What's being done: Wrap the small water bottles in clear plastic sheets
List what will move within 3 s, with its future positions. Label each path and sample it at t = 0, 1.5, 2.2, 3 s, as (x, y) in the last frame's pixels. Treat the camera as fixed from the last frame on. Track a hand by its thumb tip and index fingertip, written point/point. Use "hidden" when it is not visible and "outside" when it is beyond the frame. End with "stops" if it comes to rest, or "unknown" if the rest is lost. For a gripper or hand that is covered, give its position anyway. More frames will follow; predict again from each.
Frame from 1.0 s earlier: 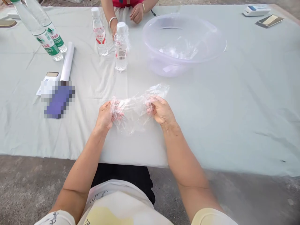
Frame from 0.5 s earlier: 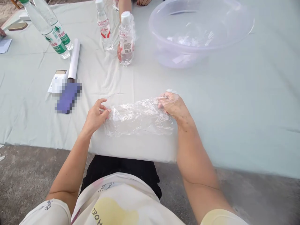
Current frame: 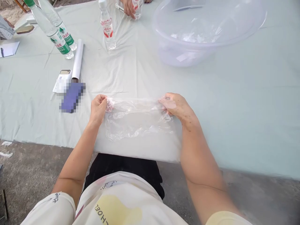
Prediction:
clear plastic sheet: (138, 118) (134, 117) (129, 117) (136, 113)
left hand: (108, 101)/(108, 100) (130, 109)/(133, 108) (130, 92)/(135, 93) (111, 78)/(113, 74)
right hand: (159, 102)/(160, 105) (135, 116)/(134, 102) (138, 118)/(138, 102) (146, 108)/(151, 101)

